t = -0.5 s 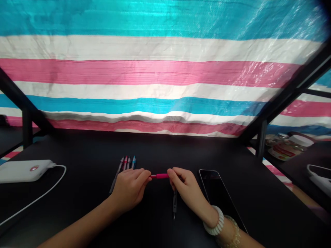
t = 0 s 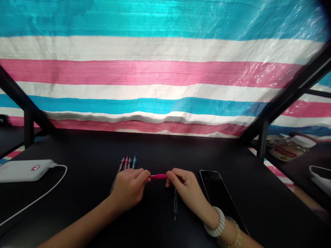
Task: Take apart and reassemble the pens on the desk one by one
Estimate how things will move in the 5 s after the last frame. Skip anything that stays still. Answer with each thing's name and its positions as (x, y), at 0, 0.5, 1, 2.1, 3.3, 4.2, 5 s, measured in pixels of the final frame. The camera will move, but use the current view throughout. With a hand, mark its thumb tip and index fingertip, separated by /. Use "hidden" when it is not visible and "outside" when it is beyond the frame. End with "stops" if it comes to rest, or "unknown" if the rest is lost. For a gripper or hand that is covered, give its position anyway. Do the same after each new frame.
pink gel pen: (155, 176) (154, 175) (155, 175) (155, 174) (154, 171) (154, 171) (153, 167)
left hand: (147, 176)/(150, 178) (147, 174)/(149, 175) (149, 174)/(152, 172) (149, 174)/(150, 173) (147, 170)/(151, 167) (146, 173)/(149, 172) (143, 165)/(141, 156)
right hand: (167, 170)/(168, 187) (166, 171)/(164, 183) (168, 176)/(160, 177) (166, 171)/(166, 177) (165, 171)/(167, 173) (166, 168)/(168, 179) (169, 174)/(171, 173)

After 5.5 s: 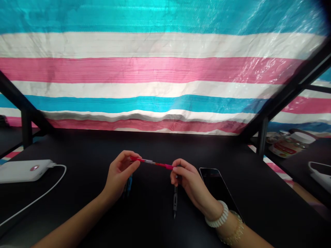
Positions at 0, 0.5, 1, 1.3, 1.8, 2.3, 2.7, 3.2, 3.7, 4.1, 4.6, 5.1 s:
pink gel pen: (154, 163) (157, 161) (163, 163) (165, 163) (159, 163) (156, 165) (157, 166) (156, 168) (155, 168) (154, 165) stops
left hand: (140, 161)/(137, 158) (141, 162)/(135, 163) (141, 163)/(132, 168) (143, 165)/(137, 165) (142, 166)/(142, 164) (142, 166)/(143, 165) (144, 167)/(145, 164) (145, 167)/(145, 163) (146, 168)/(146, 166) (145, 166)/(144, 163) stops
right hand: (173, 167)/(175, 168) (178, 161)/(179, 164) (180, 159)/(181, 163) (181, 160)/(181, 161) (181, 161)/(181, 161) (181, 160)/(182, 161) (176, 164)/(176, 164) (166, 170)/(169, 168) (169, 165)/(165, 172) (171, 165)/(171, 170) (169, 167)/(169, 164) (167, 168)/(166, 168)

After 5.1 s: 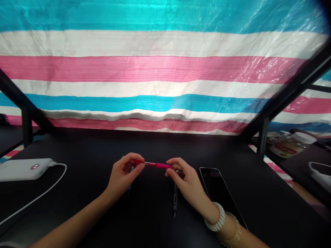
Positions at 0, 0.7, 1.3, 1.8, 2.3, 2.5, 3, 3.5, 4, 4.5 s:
pink gel pen: (154, 165) (154, 169) (151, 166) (153, 170) (150, 171) (151, 172) (146, 172) (144, 179) stops
left hand: (144, 163)/(143, 160) (144, 167)/(142, 165) (143, 163)/(140, 159) (146, 166)/(140, 161) (146, 169)/(141, 165) (147, 168)/(139, 163) (141, 159)/(131, 148) (144, 161)/(138, 150) (142, 159)/(138, 151) (141, 159)/(137, 153)
right hand: (168, 167)/(166, 168) (169, 165)/(177, 182) (167, 170)/(167, 176) (166, 173)/(168, 182) (164, 176)/(169, 190) (164, 177)/(169, 191) (160, 179)/(158, 191) (163, 174)/(159, 184) stops

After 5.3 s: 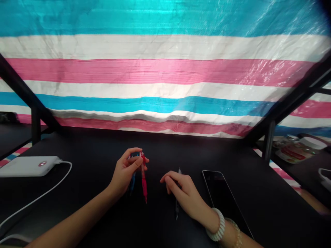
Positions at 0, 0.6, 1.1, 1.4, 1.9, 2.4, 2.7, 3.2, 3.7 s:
pink gel pen: (144, 178) (138, 175) (137, 176) (139, 159) stops
gray gel pen: (177, 203) (177, 203) (177, 203) (177, 203) (178, 187) (156, 182) (160, 181) (163, 173) (160, 177)
left hand: (144, 157)/(141, 151) (144, 156)/(143, 147) (142, 158)/(142, 153) (146, 162)/(149, 155) (170, 205)/(175, 208) (154, 186)/(162, 187) (154, 182)/(164, 184) (152, 175)/(158, 175) (152, 174)/(154, 176)
right hand: (165, 175)/(161, 185) (167, 174)/(163, 183) (178, 166)/(173, 176) (183, 164)/(177, 175) (185, 162)/(179, 174) (184, 161)/(179, 172) (171, 169)/(168, 173) (168, 172)/(165, 183) (169, 181)/(166, 186)

